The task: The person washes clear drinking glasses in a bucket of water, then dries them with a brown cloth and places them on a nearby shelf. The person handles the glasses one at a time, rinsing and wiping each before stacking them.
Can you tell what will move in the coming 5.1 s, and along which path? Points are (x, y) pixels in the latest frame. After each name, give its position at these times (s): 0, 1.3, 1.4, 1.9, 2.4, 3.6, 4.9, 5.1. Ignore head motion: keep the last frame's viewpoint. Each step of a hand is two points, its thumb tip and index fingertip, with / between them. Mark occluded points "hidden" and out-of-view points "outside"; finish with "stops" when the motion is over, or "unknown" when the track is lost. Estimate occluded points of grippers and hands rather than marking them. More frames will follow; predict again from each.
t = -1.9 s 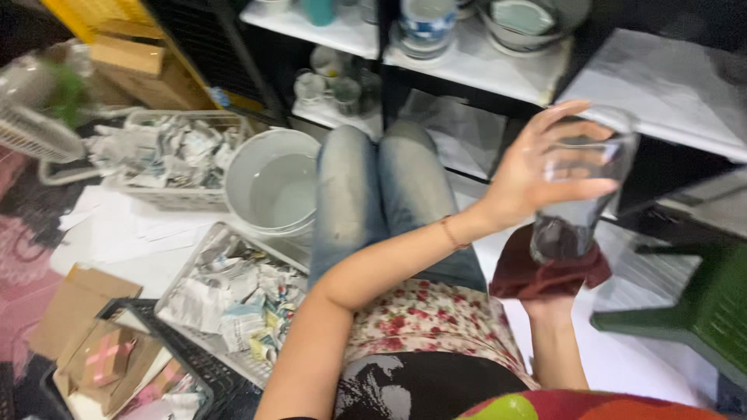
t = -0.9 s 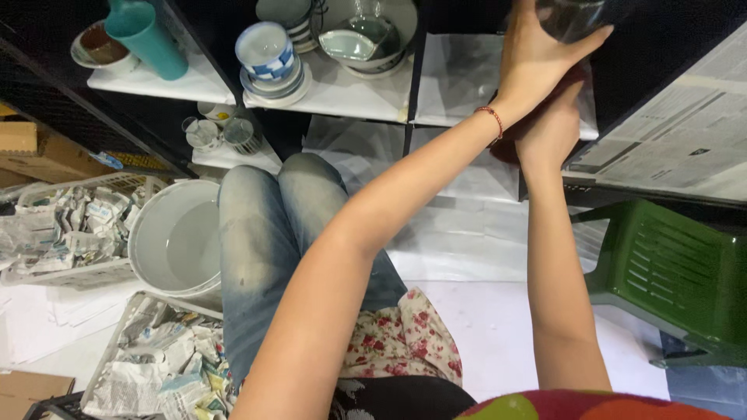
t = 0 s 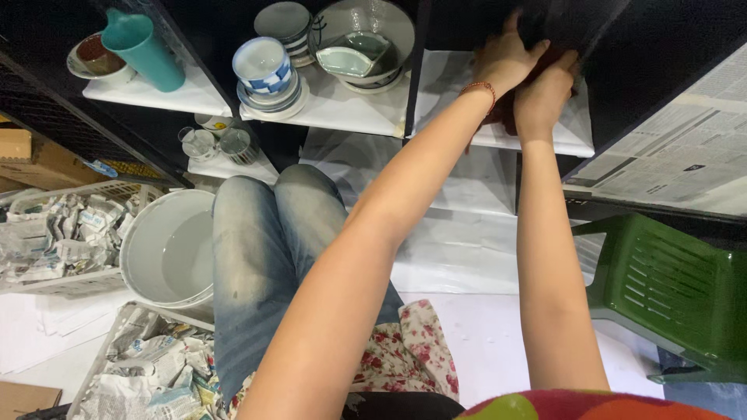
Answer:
tall clear drinking glass: (546, 33) (604, 5) (604, 5) (604, 5) hidden hidden hidden hidden
dark reddish-brown cloth: (517, 96) (534, 106) (531, 106) (526, 107) (528, 112) (294, 233) (266, 270) (266, 270)
left hand: (546, 45)/(513, 7) outside outside unknown
right hand: (531, 62)/(559, 51) (538, 92)/(569, 75) (538, 92)/(563, 75) (534, 92)/(560, 71) (540, 99)/(550, 81) (282, 256)/(270, 235) (204, 276)/(188, 266) (164, 288)/(154, 278)

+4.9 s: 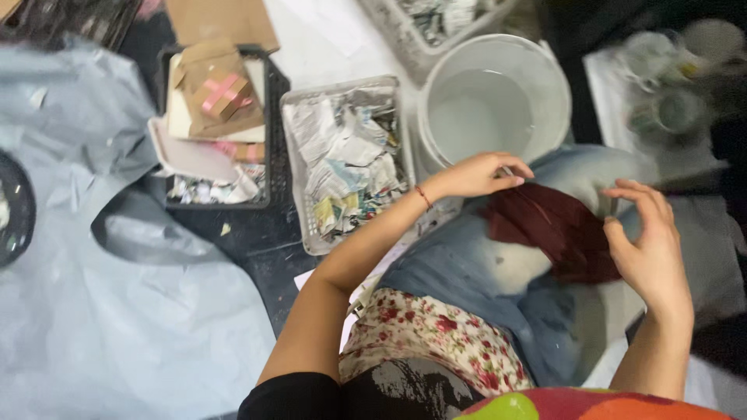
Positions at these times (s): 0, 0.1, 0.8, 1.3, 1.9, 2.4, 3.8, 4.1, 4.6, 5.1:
tall clear drinking glass: hidden hidden hidden hidden hidden hidden (695, 116) (560, 98) (510, 121) (508, 124)
left hand: (518, 183)/(526, 177) (491, 165)/(500, 160) (426, 121)/(432, 113) (630, 89)/(645, 49) (634, 130)/(654, 115) (641, 134)/(660, 122) (626, 114)/(621, 102) (516, 109)/(530, 122) (481, 119)/(488, 127) (483, 106)/(492, 113)
right hand: (607, 220)/(607, 192) (562, 175)/(562, 152) (454, 115)/(455, 95) (627, 67)/(645, 34) (670, 122)/(715, 100) (728, 141)/outside (683, 118)/(690, 122) (570, 98)/(577, 96) (512, 128)/(512, 127) (505, 136)/(505, 135)

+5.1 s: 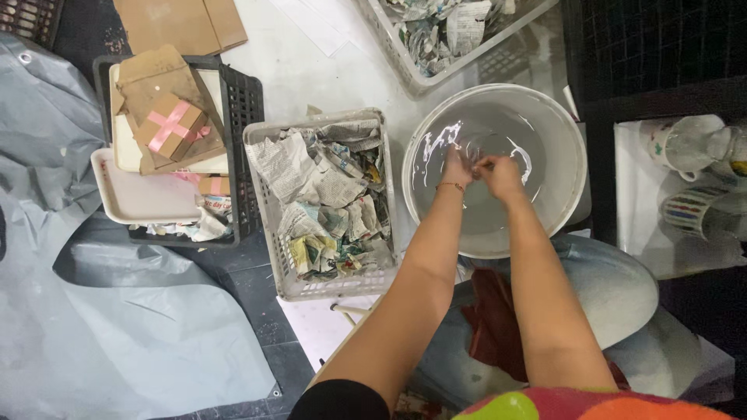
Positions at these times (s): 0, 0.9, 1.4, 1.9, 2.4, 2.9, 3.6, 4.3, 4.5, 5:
tall clear drinking glass: (484, 154) (491, 153) (485, 164) (482, 160) (479, 156) (481, 155) (469, 170) (466, 156) stops
left hand: (456, 127)/(468, 133) (476, 130)/(480, 143) (470, 168)/(466, 152) (475, 177)/(475, 173) (473, 170)/(473, 168) (470, 163)/(465, 156) (440, 135)/(440, 139) (439, 130)/(451, 136) (437, 132)/(452, 134) (442, 134)/(457, 139)
right hand: (478, 170)/(478, 167) (494, 159)/(515, 151) (491, 168)/(492, 174) (496, 163)/(496, 158) (495, 158)/(489, 150) (494, 161)/(493, 155) (483, 170)/(479, 174) (458, 160)/(448, 149) (450, 173)/(443, 162) (452, 157)/(446, 147)

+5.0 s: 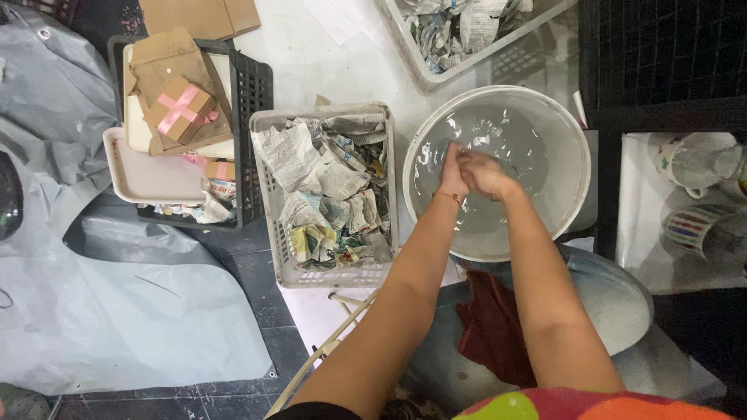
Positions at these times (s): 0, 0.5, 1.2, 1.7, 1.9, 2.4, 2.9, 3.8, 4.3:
tall clear drinking glass: (476, 166) (477, 160) (478, 159) (480, 154) (479, 151) (480, 151) (477, 158) (474, 157) (489, 138)
left hand: (453, 138)/(468, 144) (457, 138)/(469, 143) (462, 135)/(470, 140) (475, 132)/(476, 131) (481, 132)/(479, 126) (472, 129)/(480, 134) (451, 135)/(461, 137) (476, 137)/(462, 134) (505, 150)/(481, 120)
right hand: (462, 161)/(456, 151) (460, 163)/(454, 153) (463, 151)/(458, 141) (471, 153)/(471, 134) (474, 154)/(476, 136) (474, 143)/(470, 137) (474, 154)/(467, 154) (468, 176)/(491, 137) (481, 145)/(501, 125)

